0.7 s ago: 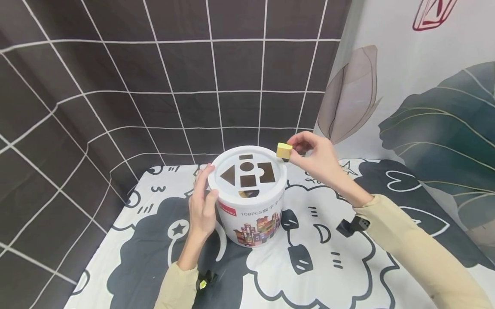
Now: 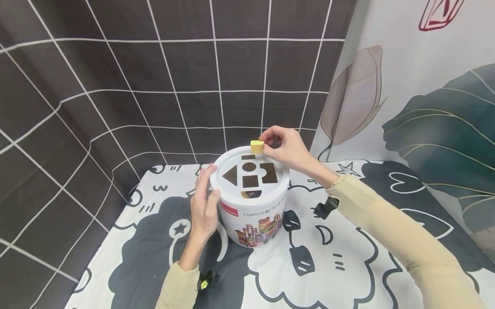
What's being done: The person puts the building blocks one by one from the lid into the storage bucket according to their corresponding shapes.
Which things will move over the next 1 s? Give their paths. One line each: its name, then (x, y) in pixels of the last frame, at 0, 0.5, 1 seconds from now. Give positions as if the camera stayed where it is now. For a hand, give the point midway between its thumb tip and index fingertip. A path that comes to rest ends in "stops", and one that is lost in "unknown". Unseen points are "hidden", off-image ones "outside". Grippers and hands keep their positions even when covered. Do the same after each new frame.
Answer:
right hand: (267, 144) (257, 147) unknown

